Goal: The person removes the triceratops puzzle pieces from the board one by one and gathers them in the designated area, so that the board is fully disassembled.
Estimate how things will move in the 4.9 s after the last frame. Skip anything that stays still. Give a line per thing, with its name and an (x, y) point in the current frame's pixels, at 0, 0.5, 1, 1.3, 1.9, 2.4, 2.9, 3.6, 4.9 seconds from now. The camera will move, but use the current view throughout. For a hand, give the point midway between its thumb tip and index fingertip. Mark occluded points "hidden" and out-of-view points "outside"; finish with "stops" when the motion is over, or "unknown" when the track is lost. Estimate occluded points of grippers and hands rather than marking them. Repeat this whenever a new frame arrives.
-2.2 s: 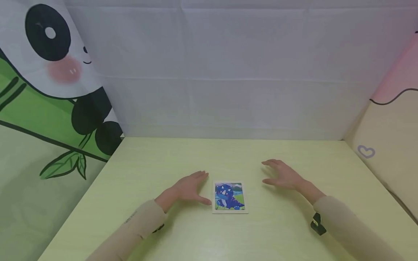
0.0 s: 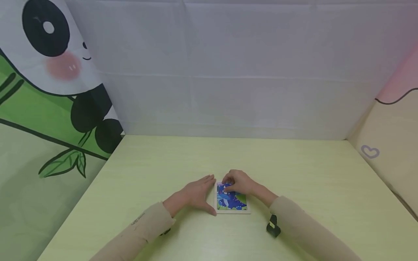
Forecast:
purple-blue corner puzzle piece: (221, 187) (222, 186) (222, 186) (221, 186) (223, 185) (229, 182) (251, 179) (264, 177) (266, 177)
right hand: (217, 187) (217, 186) (216, 186) (216, 186) (217, 186) (224, 180) (246, 177) (259, 177) (260, 176)

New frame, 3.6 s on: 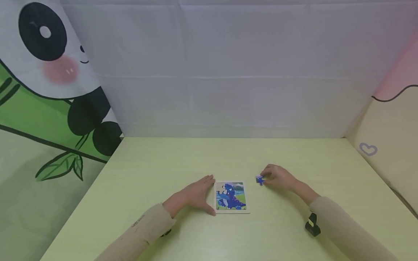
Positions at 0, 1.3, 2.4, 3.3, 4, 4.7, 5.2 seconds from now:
purple-blue corner puzzle piece: (260, 180) (262, 180) (257, 193) stops
blue dinosaur frill puzzle piece: (230, 187) (230, 187) (230, 187) (228, 190) (223, 196) (220, 200) (229, 195)
right hand: (256, 179) (258, 179) (227, 185) (224, 189) (218, 195) (216, 199) (225, 194)

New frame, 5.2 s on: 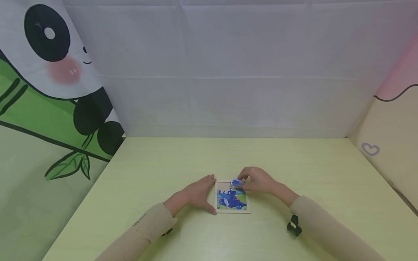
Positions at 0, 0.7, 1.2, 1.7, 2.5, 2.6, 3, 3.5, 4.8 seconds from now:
blue dinosaur frill puzzle piece: (237, 183) (269, 176) (276, 179) (276, 180) (284, 162) stops
right hand: (233, 183) (265, 177) (272, 179) (272, 180) (270, 176) (267, 175) (250, 177) (235, 182) (237, 180)

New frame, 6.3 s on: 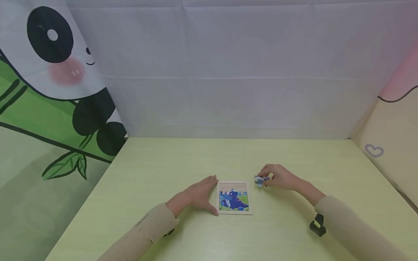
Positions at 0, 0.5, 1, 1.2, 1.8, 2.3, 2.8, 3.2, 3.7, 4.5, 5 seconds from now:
mountain scenery corner puzzle piece: (259, 181) (284, 177) (287, 181) (288, 180) (284, 195) (284, 187) stops
light blue edge puzzle piece: (224, 196) (224, 196) (224, 196) (224, 196) (224, 196) (224, 196) (224, 196) (224, 196) (224, 196) (215, 202) (215, 202)
right hand: (254, 180) (278, 177) (282, 179) (283, 180) (282, 189) (276, 180) (250, 179) (228, 185) (210, 198) (208, 201) (208, 202)

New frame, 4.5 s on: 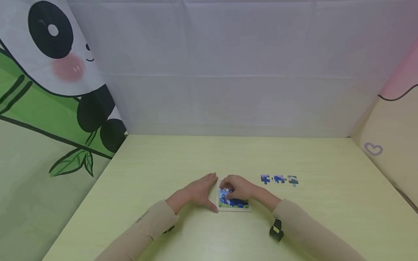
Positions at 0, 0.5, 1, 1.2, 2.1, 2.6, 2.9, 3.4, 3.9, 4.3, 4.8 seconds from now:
light blue edge puzzle piece: (224, 193) (224, 193) (224, 192) (225, 191) (261, 177) (270, 180) (271, 180) (270, 181) (269, 184) hidden hidden
right hand: (217, 193) (217, 193) (217, 193) (219, 192) (253, 178) (263, 180) (264, 181) (264, 181) (262, 183) (250, 181) (232, 187)

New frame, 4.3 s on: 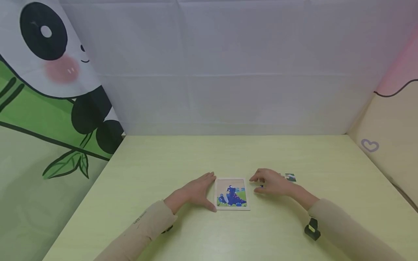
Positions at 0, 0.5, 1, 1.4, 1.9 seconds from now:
right hand: (246, 186) (227, 192) stops

